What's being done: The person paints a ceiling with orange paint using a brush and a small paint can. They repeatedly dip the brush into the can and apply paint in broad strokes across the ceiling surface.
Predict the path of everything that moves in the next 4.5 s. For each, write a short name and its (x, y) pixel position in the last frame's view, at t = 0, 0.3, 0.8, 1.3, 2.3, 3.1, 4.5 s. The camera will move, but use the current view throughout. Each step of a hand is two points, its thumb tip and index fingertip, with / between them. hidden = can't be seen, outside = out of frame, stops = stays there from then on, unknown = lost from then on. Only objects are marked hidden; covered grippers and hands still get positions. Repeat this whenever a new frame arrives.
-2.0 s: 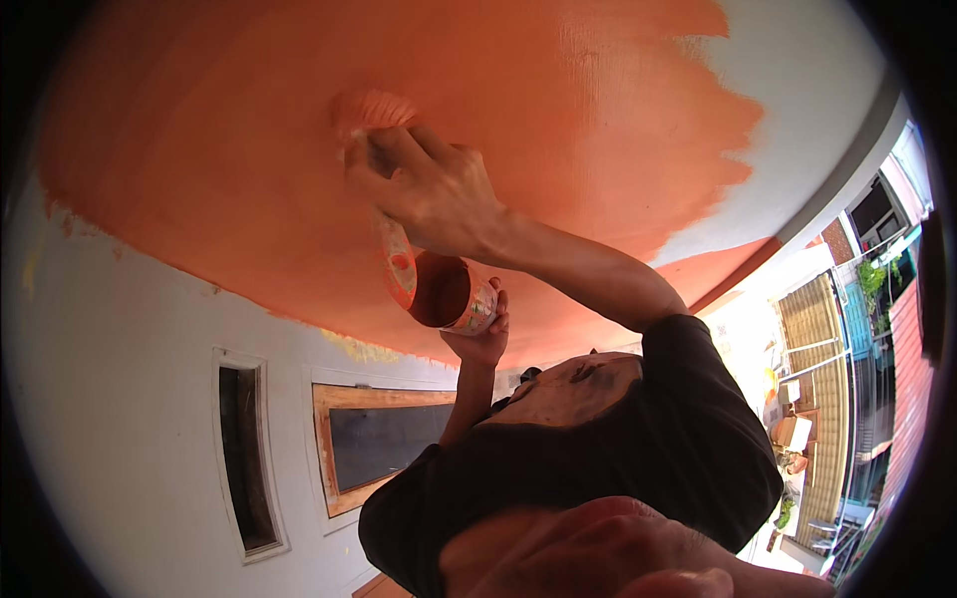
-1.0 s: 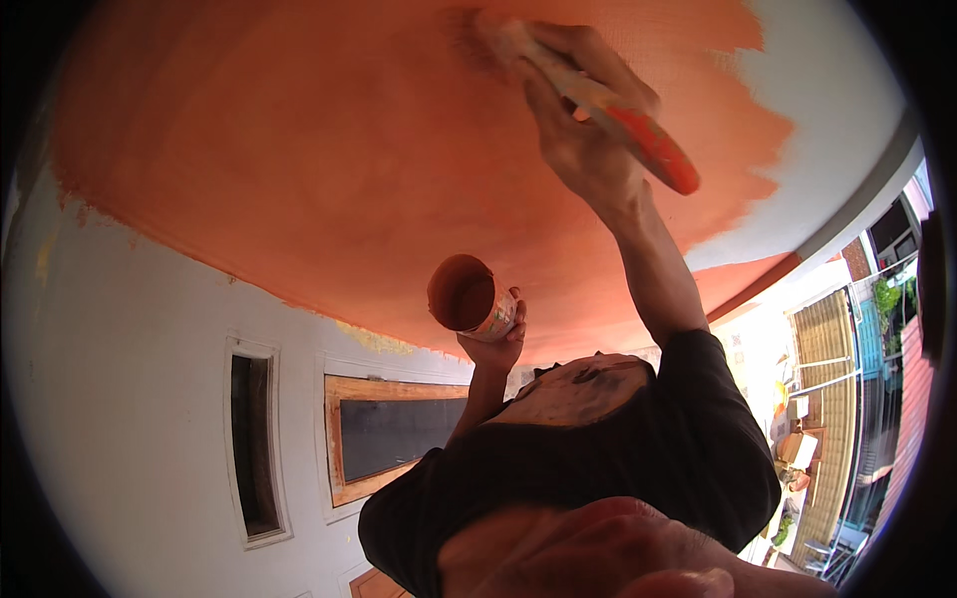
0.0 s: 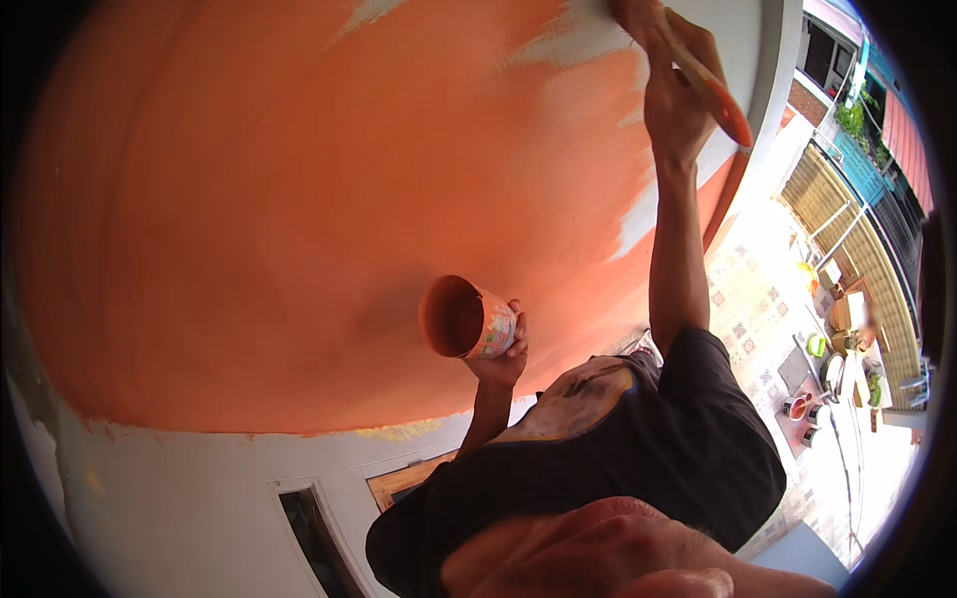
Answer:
wide paintbrush with orange-tipped handle: (680, 63) (537, 129) (531, 145) (690, 65) (675, 70) (570, 127) (478, 173)
small can of orange paint: (467, 318) (468, 295) (480, 297) (490, 294) (480, 303) (472, 316) (466, 313)
left hand: (459, 323)/(494, 295) (466, 296)/(490, 264) (480, 291)/(501, 257) (490, 292)/(515, 258) (481, 299)/(506, 264) (471, 315)/(492, 282) (452, 318)/(495, 295)
right hand: (650, 18)/(663, 0) (487, 142)/(479, 101) (522, 132)/(512, 106) (657, 30)/(670, 13) (639, 45)/(647, 27) (557, 98)/(555, 79) (433, 190)/(420, 166)

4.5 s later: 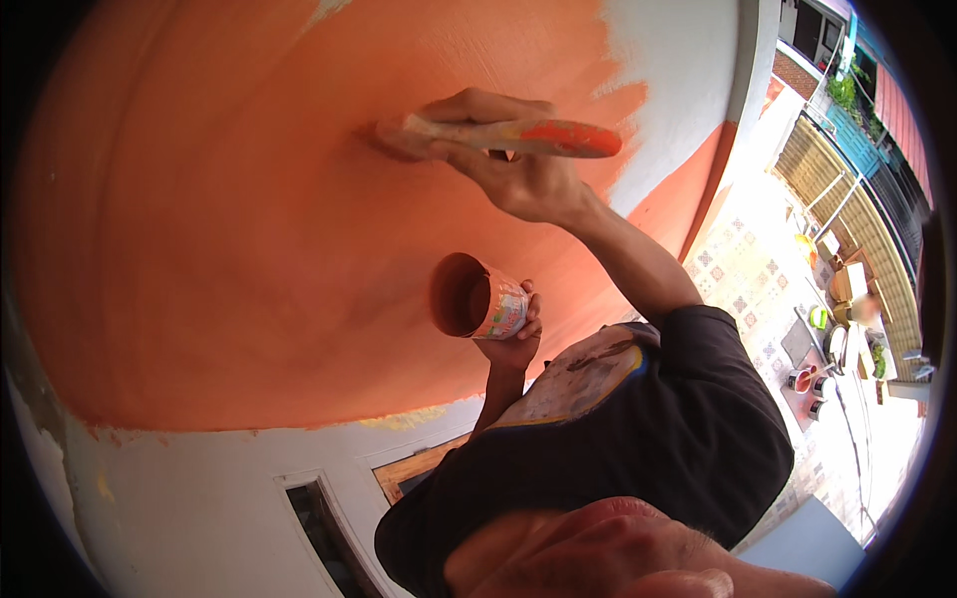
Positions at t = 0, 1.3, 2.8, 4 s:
wide paintbrush with orange-tipped handle: (486, 138) (535, 87) (565, 225) (559, 252)
small can of orange paint: (478, 298) (484, 312) (539, 301) (554, 301)
left hand: (464, 303)/(507, 277) (475, 316)/(503, 285) (494, 306)/(531, 283) (502, 304)/(546, 279)
right hand: (441, 157)/(426, 132) (508, 88)/(511, 58) (570, 212)/(552, 200) (553, 275)/(537, 265)

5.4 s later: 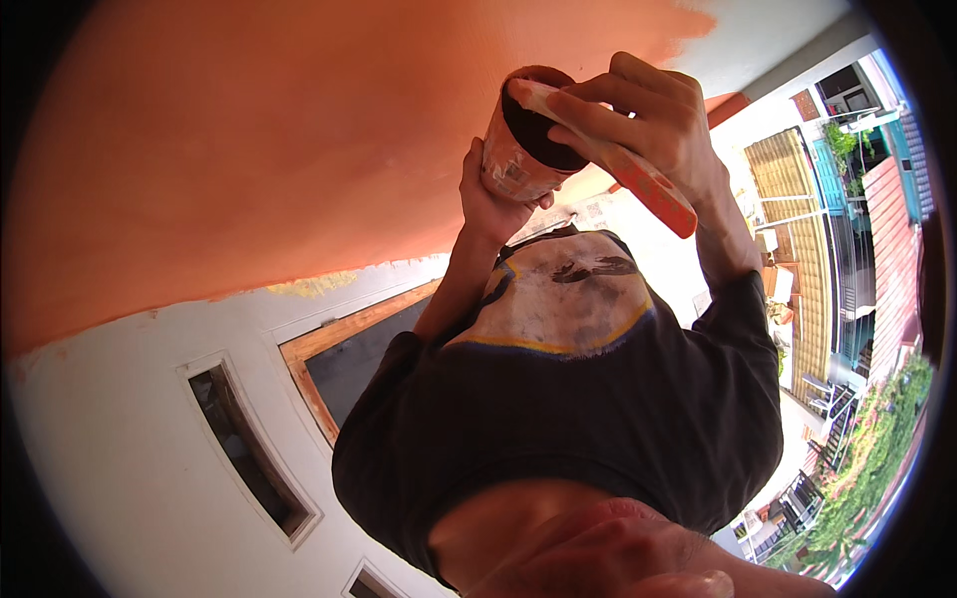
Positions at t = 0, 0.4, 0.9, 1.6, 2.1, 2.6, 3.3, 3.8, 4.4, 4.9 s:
wide paintbrush with orange-tipped handle: (591, 138) (637, 105) (624, 109) (653, 53) hidden hidden hidden hidden hidden hidden
small can of orange paint: (528, 142) (538, 134) (545, 148) (536, 98) (527, 83) (501, 87) (511, 99) (505, 107) (489, 104) (489, 101)
left hand: (464, 137)/(526, 126) (469, 132)/(524, 119) (484, 137)/(534, 130) (485, 91)/(553, 89) (481, 92)/(551, 82) (462, 97)/(533, 86) (471, 106)/(540, 100) (469, 115)/(535, 108) (451, 115)/(522, 106) (455, 109)/(522, 103)
right hand: (560, 132)/(550, 103) (591, 100)/(589, 86) (591, 113)/(595, 111) (695, 41)/(669, 33) unknown

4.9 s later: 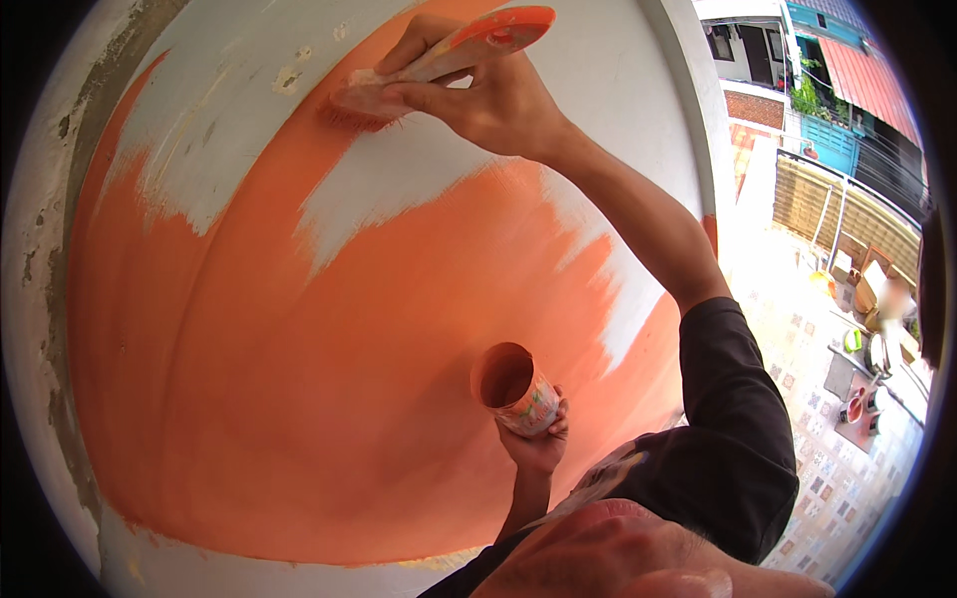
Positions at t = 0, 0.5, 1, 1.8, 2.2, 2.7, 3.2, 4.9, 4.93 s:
wide paintbrush with orange-tipped handle: (426, 66) (423, 87) (420, 110) (433, 91) (438, 84) (464, 72) (600, 102) (389, 303) (391, 310)
small can of orange paint: (516, 389) (520, 389) (518, 389) (512, 398) (504, 409) (503, 412) (501, 419) (503, 488) (503, 488)
left hand: (497, 404)/(538, 379) (501, 401)/(543, 378) (500, 399)/(541, 374) (495, 408)/(542, 386) (491, 417)/(538, 397) (498, 419)/(537, 398) (497, 427)/(537, 405) (505, 499)/(525, 464) (505, 499)/(524, 464)
right hand: (407, 94)/(391, 79) outside (411, 102)/(389, 96) outside (413, 69)/(429, 69) (453, 48)/(465, 58) (561, 23)/(558, 31) (360, 284)/(389, 260) (364, 295)/(392, 269)

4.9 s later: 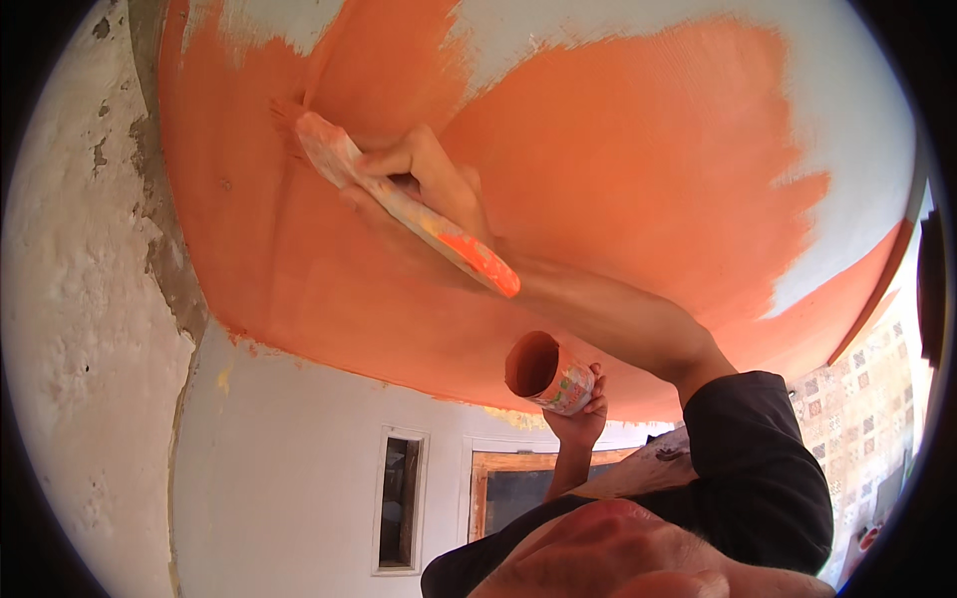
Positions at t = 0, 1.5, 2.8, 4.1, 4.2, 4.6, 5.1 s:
wide paintbrush with orange-tipped handle: (392, 197) outside hidden hidden hidden hidden hidden
small can of orange paint: (549, 374) (554, 348) (563, 330) (566, 311) (568, 310) (575, 301) (586, 303)
left hand: (543, 384)/(584, 363) (548, 357)/(593, 339) (555, 339)/(600, 326) (558, 316)/(609, 315) (558, 308)/(613, 312) (559, 307)/(623, 309) (569, 308)/(630, 305)
right hand: (367, 169)/(394, 144) outside unknown

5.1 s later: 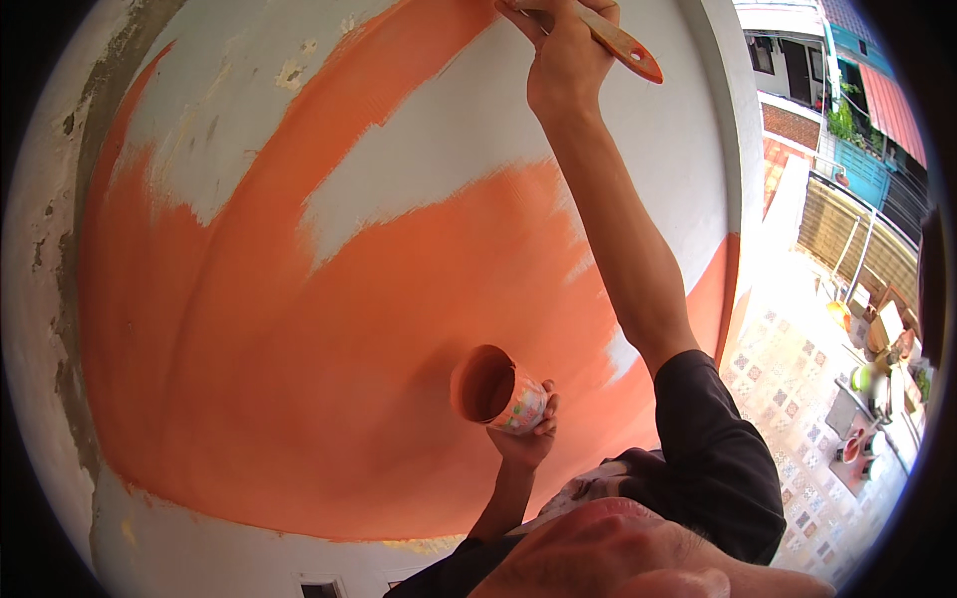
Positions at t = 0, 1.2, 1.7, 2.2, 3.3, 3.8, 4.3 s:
wide paintbrush with orange-tipped handle: (580, 18) outside (487, 166) (609, 140) (458, 313) (453, 255) (484, 265)
small can of orange paint: (498, 390) (521, 390) (534, 382) (546, 355) (540, 375) (545, 352) (532, 329)
left hand: (485, 399)/(531, 377) (507, 402)/(543, 375) (508, 394)/(548, 364) (495, 365)/(553, 340) (461, 353)/(527, 326) (469, 350)/(524, 324) (462, 334)/(531, 308)
right hand: outside outside (463, 181)/(477, 155) (602, 115)/(612, 114) (464, 334)/(445, 301) (425, 314)/(428, 285) (453, 287)/(419, 253)

